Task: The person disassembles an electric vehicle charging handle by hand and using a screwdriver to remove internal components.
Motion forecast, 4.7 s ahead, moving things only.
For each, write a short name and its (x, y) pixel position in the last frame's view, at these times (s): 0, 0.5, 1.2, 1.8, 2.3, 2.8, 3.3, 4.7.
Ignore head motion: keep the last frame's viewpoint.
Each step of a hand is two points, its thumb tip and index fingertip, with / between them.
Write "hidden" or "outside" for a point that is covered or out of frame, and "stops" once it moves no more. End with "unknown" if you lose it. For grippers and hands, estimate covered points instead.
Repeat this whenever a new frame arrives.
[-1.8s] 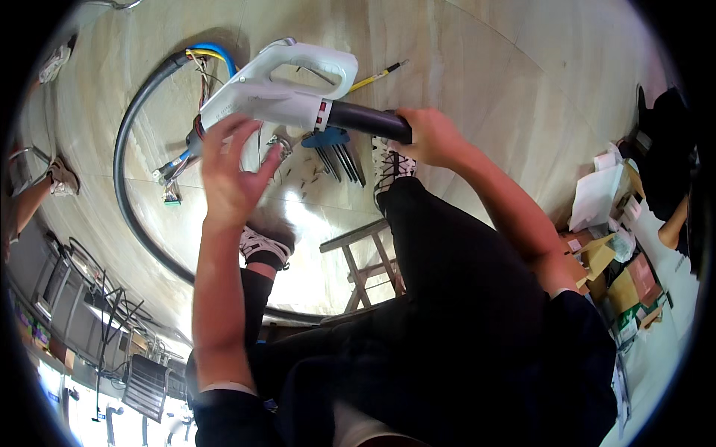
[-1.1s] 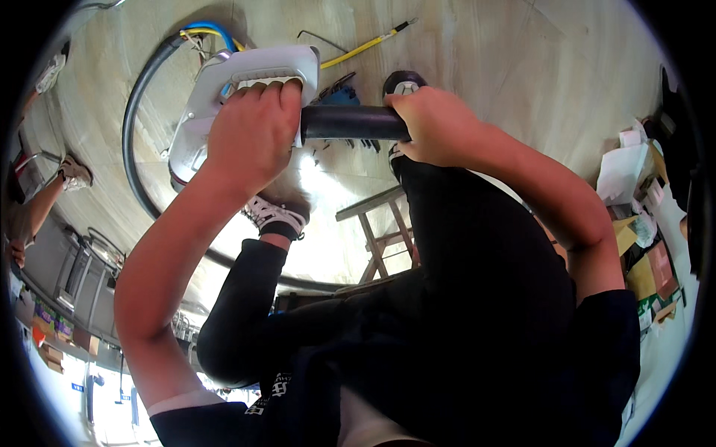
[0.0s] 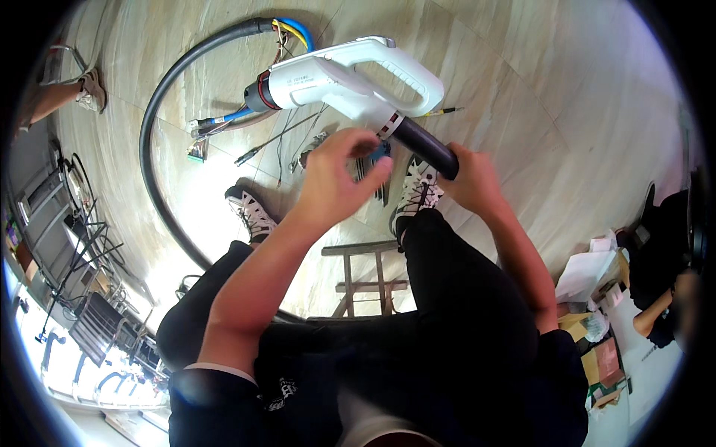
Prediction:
white EV charging handle: (336, 84) (290, 81) (246, 55) (262, 88) (282, 63) (289, 62) (300, 45) (318, 44)
thick black charging cable: (425, 146) (426, 164) (429, 154) (440, 162) (410, 146) (410, 126) (414, 119) (384, 90)
left hand: (387, 164)/(376, 132) (322, 111)/(333, 59) (162, 137)/outside (205, 134)/(279, 39) (245, 71)/(294, 36) (287, 57)/(311, 50) (324, 26)/(324, 29) (397, 89)/(387, 60)
right hand: (443, 178)/(447, 158) (440, 199)/(439, 165) (461, 200)/(462, 175) (462, 202)/(459, 182) (452, 196)/(457, 177) (390, 138)/(389, 124) (370, 74)/(369, 97) (380, 115)/(389, 96)

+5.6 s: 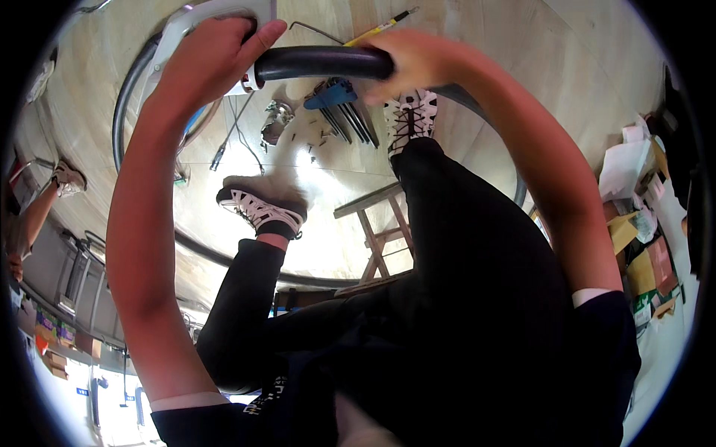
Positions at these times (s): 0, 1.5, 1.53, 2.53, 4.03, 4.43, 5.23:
white EV charging handle: (196, 28) (197, 88) (195, 88) (282, 31) (279, 229) (299, 257) (298, 284)
thick black charging cable: (330, 63) (341, 117) (343, 118) (461, 47) (446, 157) (447, 185) (420, 114)
left hand: (278, 31)/(244, 57) (237, 142)/(252, 100) (239, 147)/(256, 103) (206, 165)/(197, 110) (276, 322)/(246, 263) (284, 321)/(268, 269) (270, 338)/(253, 288)
right hand: (370, 99)/(364, 62) (409, 131)/(394, 103) (408, 132)/(395, 104) (474, 87)/(470, 71) (327, 157)/(298, 128) (357, 208)/(336, 175) (361, 237)/(345, 223)

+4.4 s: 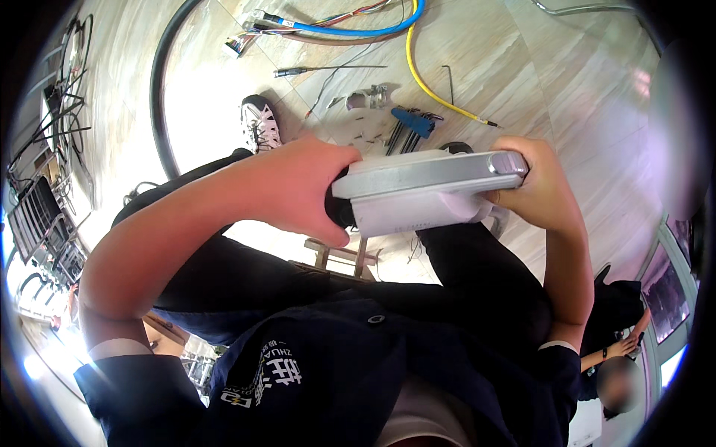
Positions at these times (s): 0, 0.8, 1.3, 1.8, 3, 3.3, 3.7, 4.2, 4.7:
white EV charging handle: (425, 192) (412, 209) (410, 210) (434, 180) (462, 112) (459, 113) (459, 110) (503, 116) (508, 117)
thick black charging cable: (499, 220) (515, 181) stops
left hand: (340, 237)/(348, 183) (320, 243)/(336, 185) (338, 246)/(333, 201) (346, 223)/(373, 142) (393, 68)/(403, 61) (394, 73)/(403, 68) (405, 67)/(406, 62) (448, 101)/(450, 64) (467, 111)/(455, 65)
right hand: (486, 194)/(496, 172) (474, 209)/(475, 195) (473, 215)/(471, 191) (492, 187)/(491, 164) (504, 141)/(507, 133) (506, 147)/(503, 128) (502, 143)/(502, 127) (536, 151)/(534, 131) (534, 140)/(533, 126)

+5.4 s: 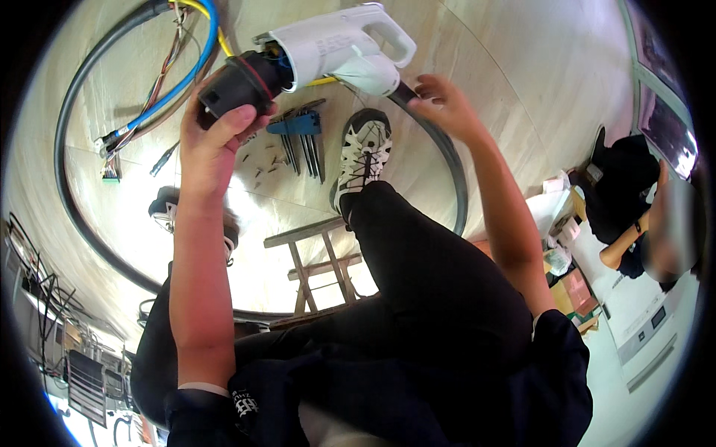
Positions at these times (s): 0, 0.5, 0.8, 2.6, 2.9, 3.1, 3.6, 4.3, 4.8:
white EV charging handle: (333, 50) (287, 45) (262, 27) hidden outside outside outside outside outside
thick black charging cable: (420, 110) (390, 101) (397, 89) outside outside outside outside outside outside
left hand: (251, 108)/(240, 72) (170, 94)/(194, 66) (140, 105)/(183, 58) unknown
right hand: (414, 98)/(421, 76) (384, 120)/(392, 101) (390, 112)/(391, 85) outside outside outside outside outside outside

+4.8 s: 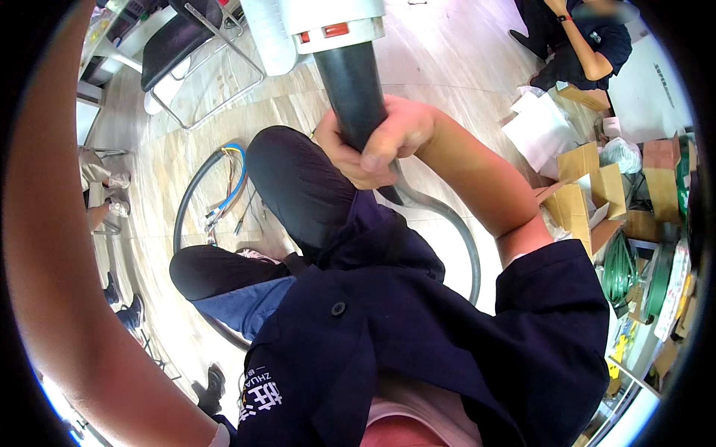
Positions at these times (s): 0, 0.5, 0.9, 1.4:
white EV charging handle: (313, 17) outside (250, 16) (231, 83)
thick black charging cable: (355, 92) (344, 70) (339, 54) (288, 87)
left hand: outside outside (139, 127)/(127, 113) (172, 169)/(156, 160)
right hand: (371, 171)/(368, 159) (330, 105)/(336, 93) (337, 72)/(337, 57) (298, 97)/(298, 91)

